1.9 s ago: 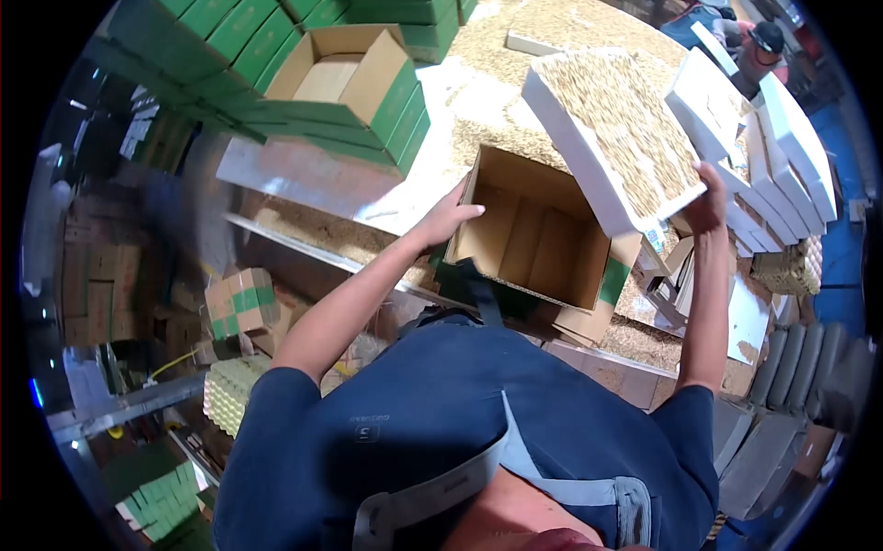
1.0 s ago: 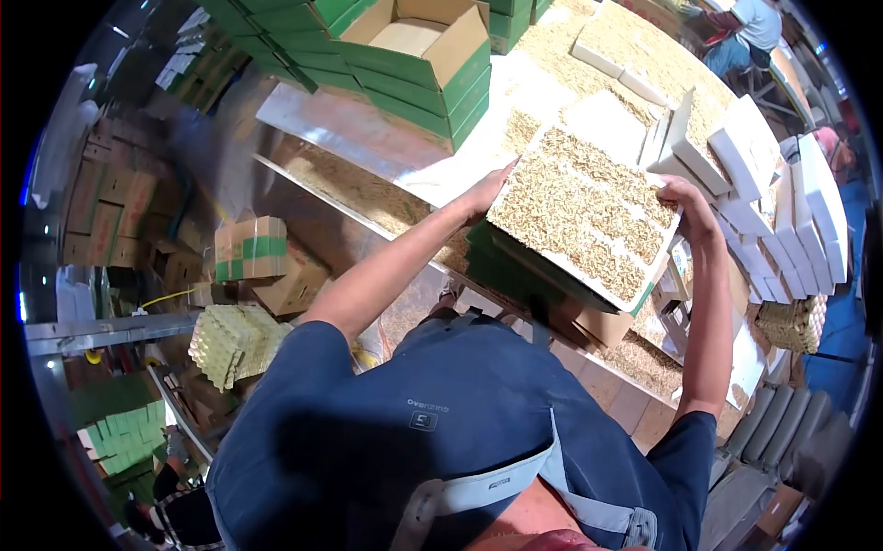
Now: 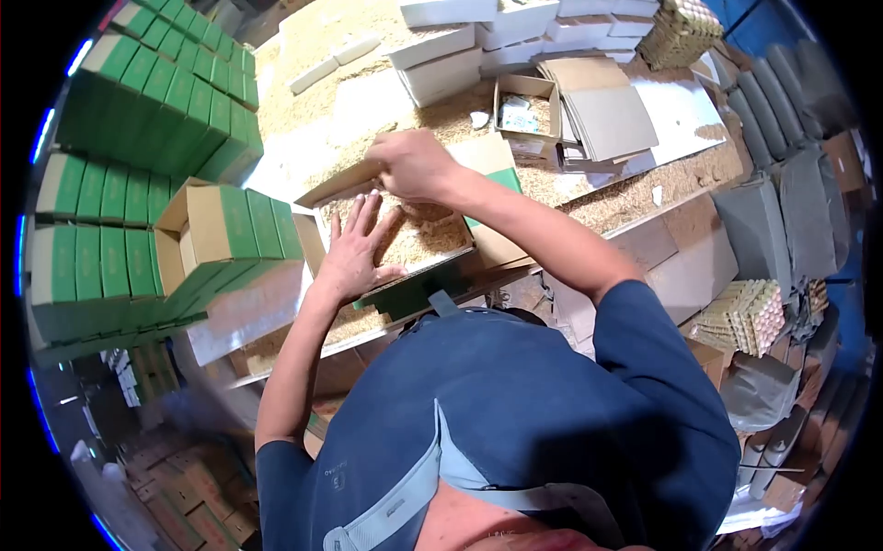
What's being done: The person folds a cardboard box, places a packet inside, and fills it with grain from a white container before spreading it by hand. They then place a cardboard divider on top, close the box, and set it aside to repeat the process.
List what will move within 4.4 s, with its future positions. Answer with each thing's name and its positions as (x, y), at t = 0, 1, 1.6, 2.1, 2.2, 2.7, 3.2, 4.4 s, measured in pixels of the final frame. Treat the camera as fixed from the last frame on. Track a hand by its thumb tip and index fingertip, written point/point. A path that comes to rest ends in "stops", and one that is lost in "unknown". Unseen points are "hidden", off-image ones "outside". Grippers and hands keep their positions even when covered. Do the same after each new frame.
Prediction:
white foam tray of grain: (403, 227) (400, 223) (337, 267) hidden hidden hidden hidden hidden
cardboard divider sheet: (602, 107) (601, 106) (387, 204) (389, 224) (390, 224) (398, 226) stops
small printed packet: hidden hidden hidden hidden hidden (516, 114) (516, 108) (462, 102)
left hand: (407, 272)/(396, 210) (409, 269)/(402, 211) (286, 259)/(280, 229) (393, 240)/(388, 193) (412, 248)/(407, 199) (423, 258)/(417, 203) stops
right hand: (394, 170)/(387, 168) (614, 132)/(614, 131) (454, 180)/(458, 193) (428, 228)/(458, 233) (444, 207)/(474, 218) (524, 122)/(521, 96) (514, 108)/(527, 110) (465, 103)/(467, 100)

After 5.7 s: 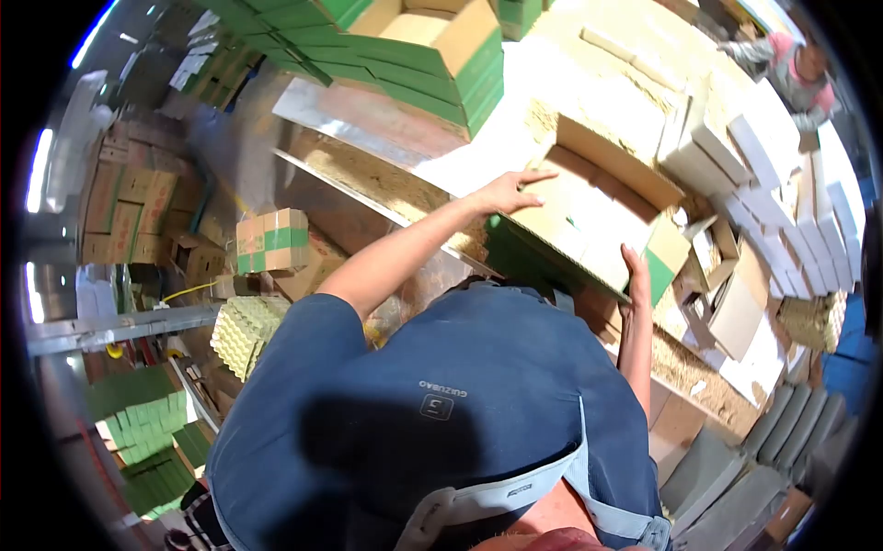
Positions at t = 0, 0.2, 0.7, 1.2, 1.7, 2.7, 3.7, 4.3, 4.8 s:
green and brown cardboard box: (582, 223) (576, 217) (570, 36) (398, 19) (415, 9) (426, 4) stops
small printed packet: (453, 16) (414, 4) stops
green and brown cardboard box: (690, 285) (690, 285) (690, 285) (690, 285) (690, 285) (601, 220) (644, 238) (683, 240) (677, 242)
left hand: (542, 205)/(556, 173) (527, 188)/(533, 159) (359, 30)/(349, 26) (342, 46)/(358, 49) (358, 49)/(369, 52) (520, 198)/(519, 177) (516, 149)/(523, 158) (538, 147)/(559, 118) (590, 234)/(608, 166)
right hand: (624, 247)/(630, 240) (626, 250)/(622, 244) (623, 78)/(608, 68) (438, 16)/(460, 36) (459, 24)/(470, 46) (648, 284)/(665, 278) (722, 236)/(736, 234) (718, 263)/(734, 223) (672, 209)/(700, 214)

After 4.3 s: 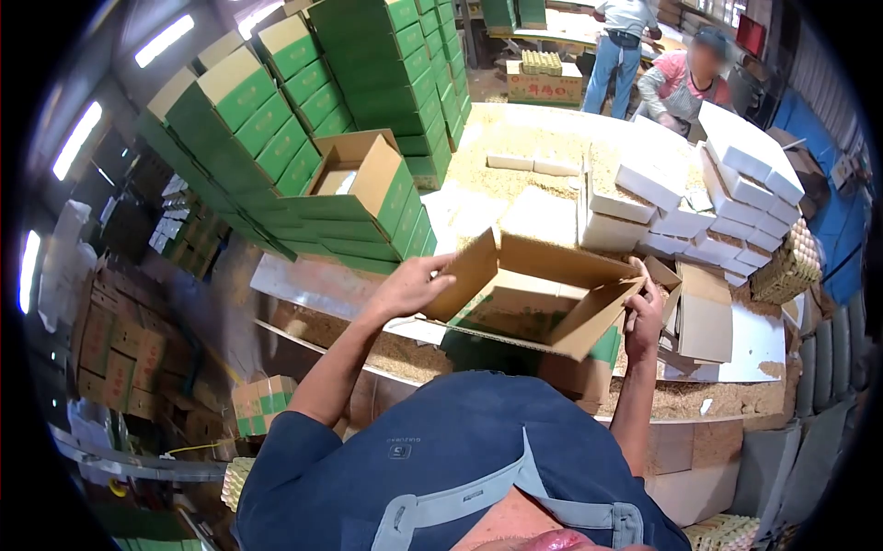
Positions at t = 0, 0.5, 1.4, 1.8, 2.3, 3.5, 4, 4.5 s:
green and brown cardboard box: (535, 300) (536, 306) (524, 318) (526, 323) (529, 317) (538, 306) stops
plain white foam tray: (658, 168) (658, 168) (658, 168) (658, 168) (658, 168) (658, 168) (652, 158) (678, 164)
left hand: (449, 280)/(461, 254) (512, 329)/(512, 273) (500, 312)/(467, 246) (497, 308)/(496, 267) (470, 260)/(481, 268) (492, 285)/(493, 276) stops
right hand: (629, 298)/(633, 259) (573, 280)/(603, 271) (570, 315)/(563, 309) (575, 386)/(586, 342) (589, 314)/(612, 282) (675, 186)/(683, 200) (681, 185)/(670, 198) (721, 208)/(706, 216)

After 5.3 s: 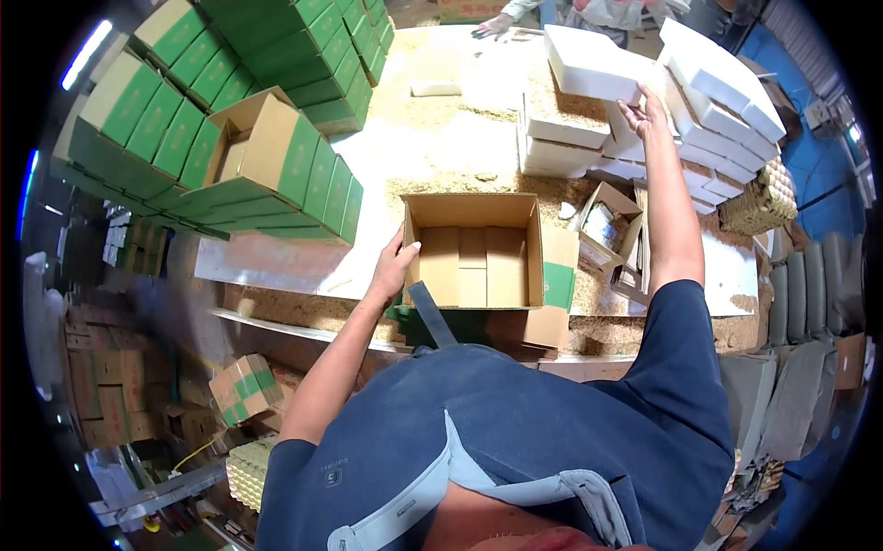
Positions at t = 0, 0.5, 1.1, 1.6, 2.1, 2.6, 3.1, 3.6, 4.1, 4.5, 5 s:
green and brown cardboard box: (473, 259) (470, 260) (474, 260) (479, 260) (479, 258) (451, 272) (460, 308) (448, 314) (459, 257) stops
plain white foam tray: (600, 65) (568, 63) (568, 63) (568, 63) (568, 63) (568, 63) hidden hidden hidden hidden hidden
white foam tray of grain: (566, 110) (565, 109) (537, 111) (527, 110) (475, 149) (512, 258) (464, 261) (458, 255) (484, 259) (496, 257) (495, 260)
right hand: (636, 80)/(629, 94) (599, 128)/(603, 143) (578, 110)/(576, 126) (547, 131)/(543, 138) (560, 166)/(548, 161) (608, 224)/(594, 215) (540, 201)/(532, 188) (513, 196)/(518, 185) (510, 207)/(512, 207) (614, 201)/(611, 197) (647, 273)/(670, 263)

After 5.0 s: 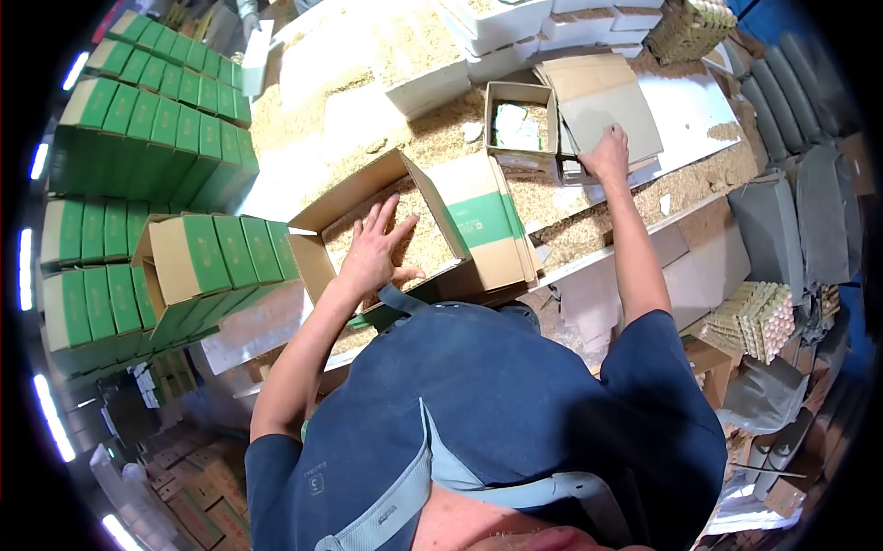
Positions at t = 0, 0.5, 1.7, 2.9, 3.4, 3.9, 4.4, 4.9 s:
green and brown cardboard box: (375, 237) (375, 237) (375, 237) (375, 237) (386, 250) (397, 248) (398, 250) (238, 170)
cardboard divider sheet: (604, 110) (612, 84) (388, 253) (385, 251) (378, 263) (378, 263) hidden hidden
small printed packet: (517, 127) (517, 127) (503, 130) (416, 96) (385, 262) stops
right hand: (590, 152)/(612, 128) (639, 101)/(635, 104) (482, 155)/(489, 156) (427, 115)/(421, 117) (444, 203)/(438, 175) (415, 249)/(439, 193) (430, 236)/(436, 225) (254, 163)/(240, 199)

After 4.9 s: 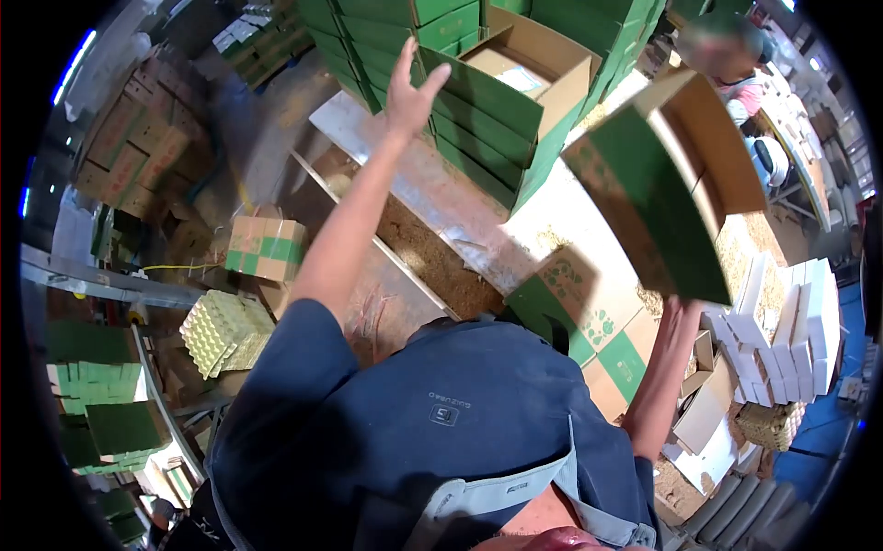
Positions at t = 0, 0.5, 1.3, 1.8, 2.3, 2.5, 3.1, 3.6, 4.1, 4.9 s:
green and brown cardboard box: (669, 186) (508, 39) (506, 45) (516, 38) (543, 41) stops
green and brown cardboard box: (593, 331) (593, 331) (593, 331) (593, 331) (584, 323) (589, 323) (607, 317) (625, 342) (621, 342) (641, 338)
left hand: (444, 68)/(409, 40) (419, 58)/(421, 54) (427, 65)/(436, 74) (420, 61)/(435, 67) (427, 132)/(433, 130) (539, 284)/(533, 264) (540, 279)/(541, 263) (577, 245)/(580, 252) (580, 283)/(578, 283) (617, 295)/(657, 248)
right hand: (710, 239)/(678, 219) (568, 66)/(561, 85) (560, 83)/(556, 112) (632, 152)/(627, 161) (651, 370)/(654, 370) (639, 376)/(650, 373) (657, 373)/(680, 367) (715, 376)/(719, 365) (711, 368)/(721, 360) (708, 385)/(724, 348)

